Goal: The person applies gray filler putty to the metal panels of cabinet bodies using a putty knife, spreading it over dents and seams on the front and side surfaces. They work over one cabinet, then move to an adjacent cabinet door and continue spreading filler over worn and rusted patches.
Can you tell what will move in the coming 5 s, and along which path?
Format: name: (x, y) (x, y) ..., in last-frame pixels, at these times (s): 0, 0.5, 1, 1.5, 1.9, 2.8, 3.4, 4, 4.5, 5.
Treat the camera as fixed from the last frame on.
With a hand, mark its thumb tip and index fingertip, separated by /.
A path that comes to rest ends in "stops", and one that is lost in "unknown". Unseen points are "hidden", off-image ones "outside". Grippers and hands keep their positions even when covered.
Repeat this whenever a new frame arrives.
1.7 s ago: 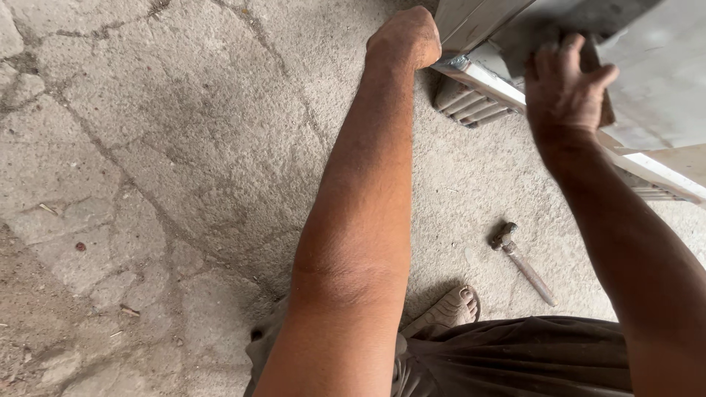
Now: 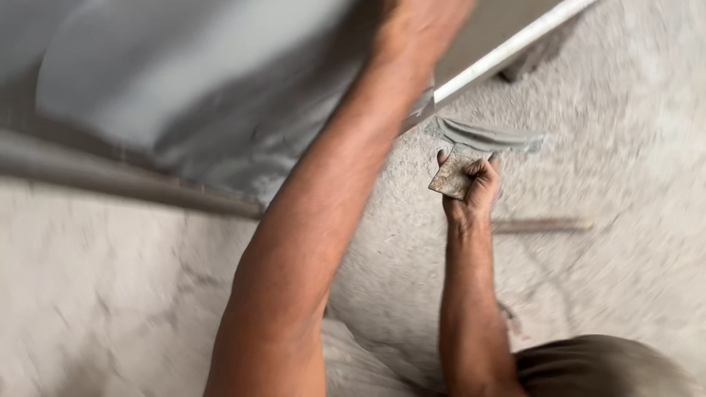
wide putty knife: (472, 152) (432, 190) (436, 180) (387, 163) (434, 149) (431, 150) (354, 191) (361, 192) (442, 146) (348, 188)
right hand: (470, 162)/(495, 134) (413, 206)/(446, 184) (412, 176)/(448, 166) (346, 169)/(381, 157) (415, 177)/(443, 147) (407, 176)/(430, 131) (312, 183)/(325, 169) (347, 201)/(364, 175) (420, 174)/(440, 137) (321, 197)/(322, 176)

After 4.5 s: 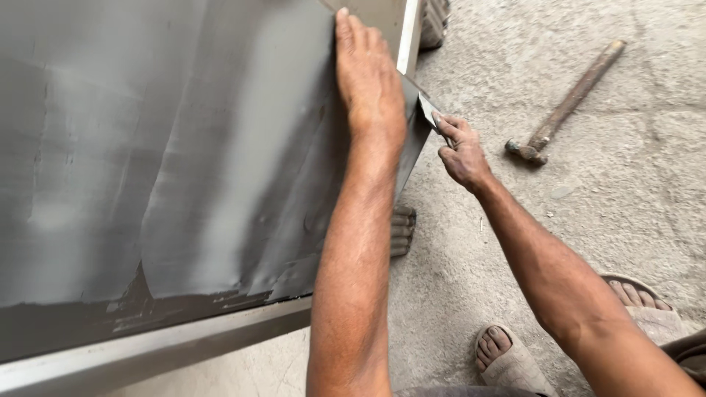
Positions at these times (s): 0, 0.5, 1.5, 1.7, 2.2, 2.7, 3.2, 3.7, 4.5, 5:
wide putty knife: (434, 116) (406, 215) (485, 154) (492, 96) (461, 137) (474, 151) (479, 67) outside hidden hidden
gray putty-coated cabinet door: (165, 165) (170, 172) (174, 167) (166, 165) (181, 179) (168, 190) stops
beige rust-stained cabinet door with handle: (377, 13) (377, 13) (377, 13) (377, 13) (377, 13) (377, 13) (377, 13) (377, 13) (377, 13) outside
left hand: (380, 82)/(369, 37) (376, 93)/(373, 32) (381, 91)/(374, 37) (386, 88)/(375, 38) (384, 85)/(378, 30) (370, 90)/(351, 32) (429, 177)/(437, 163) (407, 135)/(429, 117) outside outside
right hand: (441, 149)/(426, 112) (394, 241)/(379, 225) (472, 160)/(463, 160) (469, 113)/(477, 116) (432, 166)/(436, 150) (474, 159)/(463, 136) (486, 110)/(492, 38) outside unknown

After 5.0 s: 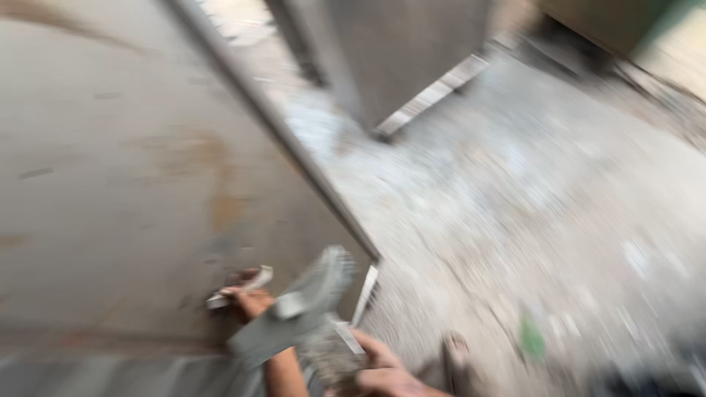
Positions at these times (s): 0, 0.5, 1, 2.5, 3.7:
wide putty knife: (307, 325) (342, 190) (231, 41) hidden hidden
beige rust-stained cabinet door with handle: (143, 187) (138, 105) (48, 33) outside outside
left hand: (225, 283)/(236, 271) (214, 276)/(229, 272) (188, 282)/(199, 280) unknown
right hand: (362, 375)/(342, 329) (262, 298)/(241, 284) (229, 178)/(214, 166) unknown

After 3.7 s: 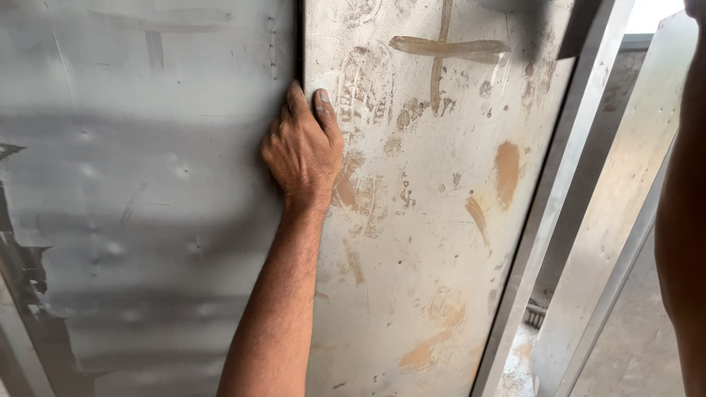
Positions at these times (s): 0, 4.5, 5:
beige rust-stained cabinet door with handle: (419, 198) (416, 223) (420, 211)
left hand: (320, 95)/(294, 85) (324, 158)/(319, 147) (309, 175)/(304, 166)

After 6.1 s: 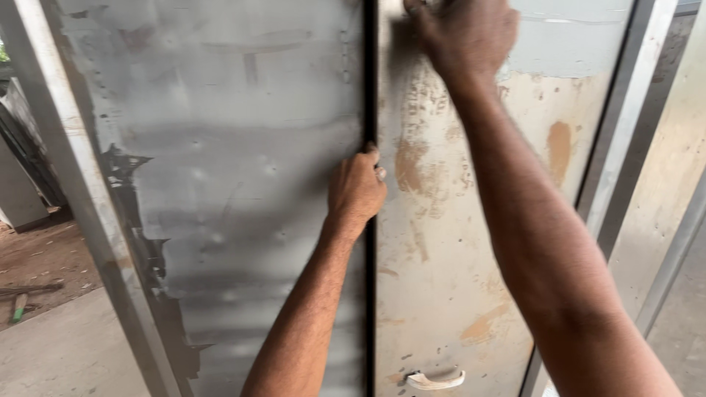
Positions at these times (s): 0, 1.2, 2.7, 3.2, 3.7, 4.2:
wide putty knife: (417, 17) (514, 168) hidden hidden hidden (573, 201)
beige rust-stained cabinet door with handle: (447, 221) (465, 228) (473, 190) (464, 205) (447, 263) (468, 223)
left hand: (380, 170)/(376, 151) (379, 172)/(364, 172) (382, 164)/(365, 160) (387, 170)/(375, 154) (391, 178)/(374, 144) (384, 206)/(374, 209)
right hand: (409, 5)/(443, 5) (555, 193)/(548, 185) unknown

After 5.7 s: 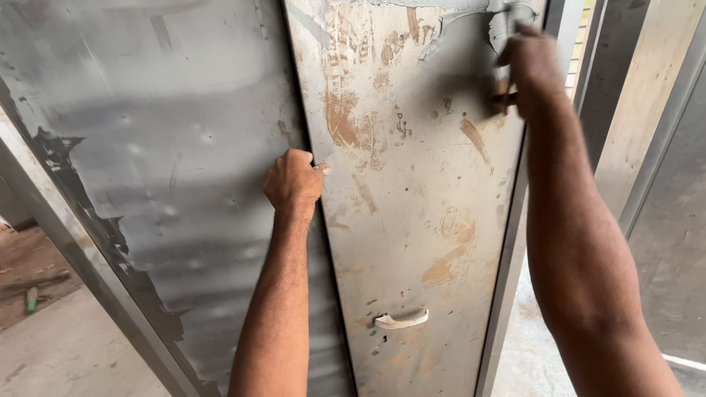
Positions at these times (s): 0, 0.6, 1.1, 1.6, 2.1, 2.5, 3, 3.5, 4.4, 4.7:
wide putty knife: (507, 55) (390, 76) (327, 91) (430, 162) (544, 95) (561, 24) (518, 25) (356, 84) (448, 176) (467, 115)
beige rust-stained cabinet door with handle: (419, 171) (401, 183) (434, 171) (406, 139) (419, 151) (415, 155) (417, 154) (394, 184) (416, 149) (407, 157)
left hand: (327, 170)/(313, 182) (334, 167)/(319, 175) (331, 182)/(330, 183) (335, 185)/(325, 190) (316, 186)/(316, 183) (329, 190)/(314, 190) (330, 187)/(324, 187) (338, 188)/(326, 189) (332, 206)/(316, 217) (328, 209)/(309, 223)
right hand: (506, 51)/(499, 43) (386, 52)/(395, 44) (265, 73)/(300, 34) (464, 163)/(449, 152) (553, 64)/(542, 77) outside outside (338, 23)/(344, 41) (456, 221)/(439, 187) (462, 164)/(457, 122)

